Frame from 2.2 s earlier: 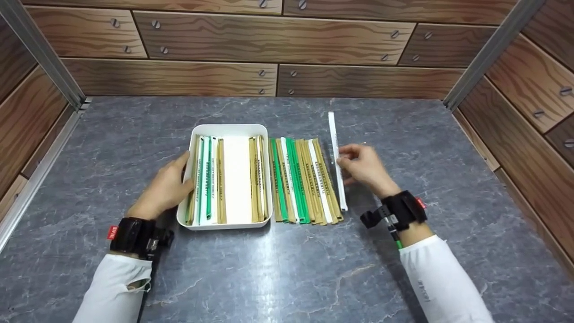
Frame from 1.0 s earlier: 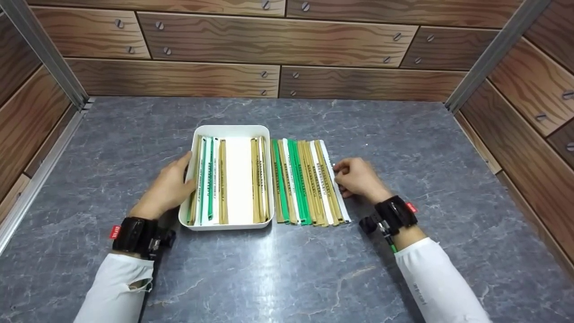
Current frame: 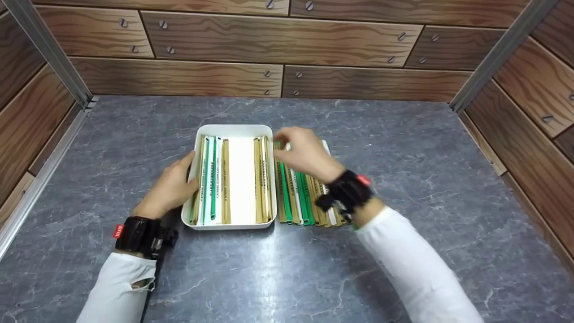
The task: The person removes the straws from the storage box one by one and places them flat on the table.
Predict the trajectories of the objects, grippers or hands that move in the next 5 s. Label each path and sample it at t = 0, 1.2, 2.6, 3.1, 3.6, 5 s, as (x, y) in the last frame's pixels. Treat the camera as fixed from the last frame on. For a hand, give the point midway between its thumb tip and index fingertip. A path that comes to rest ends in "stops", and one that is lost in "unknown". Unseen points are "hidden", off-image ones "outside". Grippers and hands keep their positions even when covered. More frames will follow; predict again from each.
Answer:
brown wrapped straw: (227, 181) (229, 183) (308, 132) (354, 166) (345, 180) (342, 180)
right hand: (282, 154) (237, 184) (310, 138) (357, 164) (350, 175) (343, 164)

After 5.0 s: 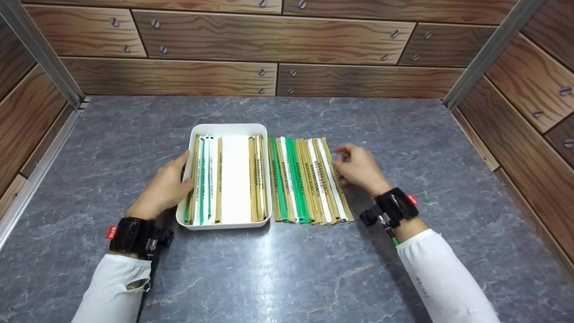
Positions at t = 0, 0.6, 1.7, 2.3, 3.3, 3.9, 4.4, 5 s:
brown wrapped straw: (219, 180) (219, 180) (230, 167) (288, 131) (348, 175) (344, 177) stops
right hand: (338, 162) (243, 159) (243, 168) (293, 135) (352, 174) (352, 176) (349, 177) (297, 149)

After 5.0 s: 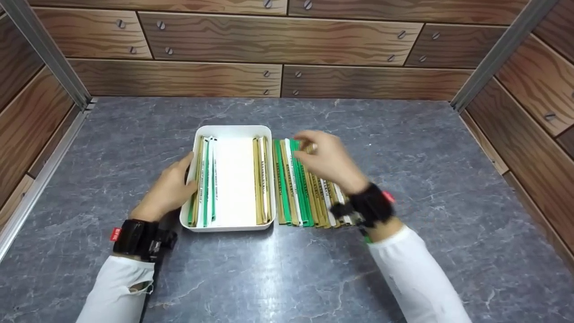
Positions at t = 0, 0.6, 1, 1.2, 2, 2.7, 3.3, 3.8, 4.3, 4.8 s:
white wrapped straw: (210, 179) (210, 179) (224, 181) (230, 181) (289, 133) (359, 173) (355, 179) stops
right hand: (301, 152) (230, 178) (235, 185) (239, 185) (296, 140) (365, 175) (359, 181) (357, 180) (339, 163) (244, 157)

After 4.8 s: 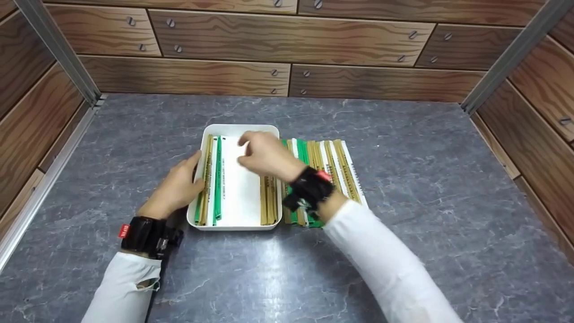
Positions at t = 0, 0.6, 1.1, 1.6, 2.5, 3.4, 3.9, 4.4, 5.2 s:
white wrapped straw: (224, 179) (231, 180) (238, 179) (256, 149) (375, 159) (370, 182) (366, 184) stops
right hand: (251, 157) (236, 184) (243, 181) (264, 151) (378, 164) (373, 183) (370, 185) (368, 174) (245, 170)

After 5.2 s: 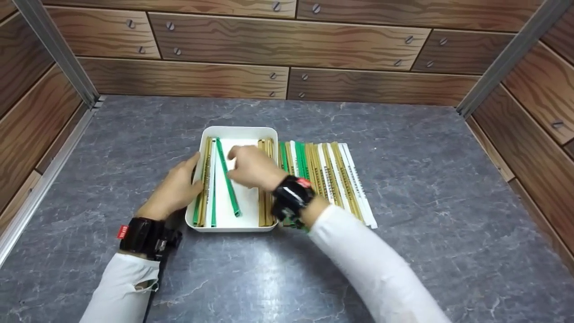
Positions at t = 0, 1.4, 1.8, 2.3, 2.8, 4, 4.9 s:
green wrapped straw: (228, 178) (273, 138) (351, 141) (379, 174) (369, 185) stops
right hand: (244, 172) (284, 151) (355, 151) (382, 177) (375, 185) (365, 169) (230, 192)

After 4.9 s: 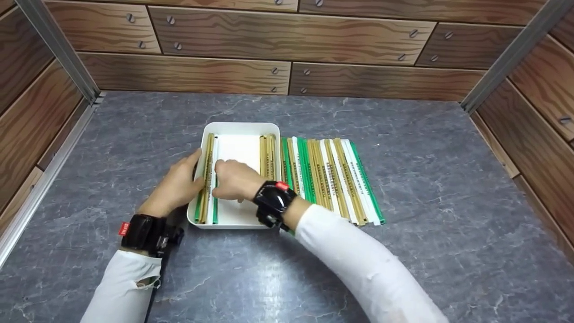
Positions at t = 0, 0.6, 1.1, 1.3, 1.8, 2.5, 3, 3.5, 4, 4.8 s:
green wrapped straw: (216, 183) (227, 180) (237, 179) (239, 175) (247, 155) (359, 143) (379, 177) (374, 180) (372, 181) hidden
right hand: (231, 188) (238, 190) (245, 185) (248, 184) (263, 170) (363, 155) (384, 183) (382, 183) (378, 186) (319, 151)

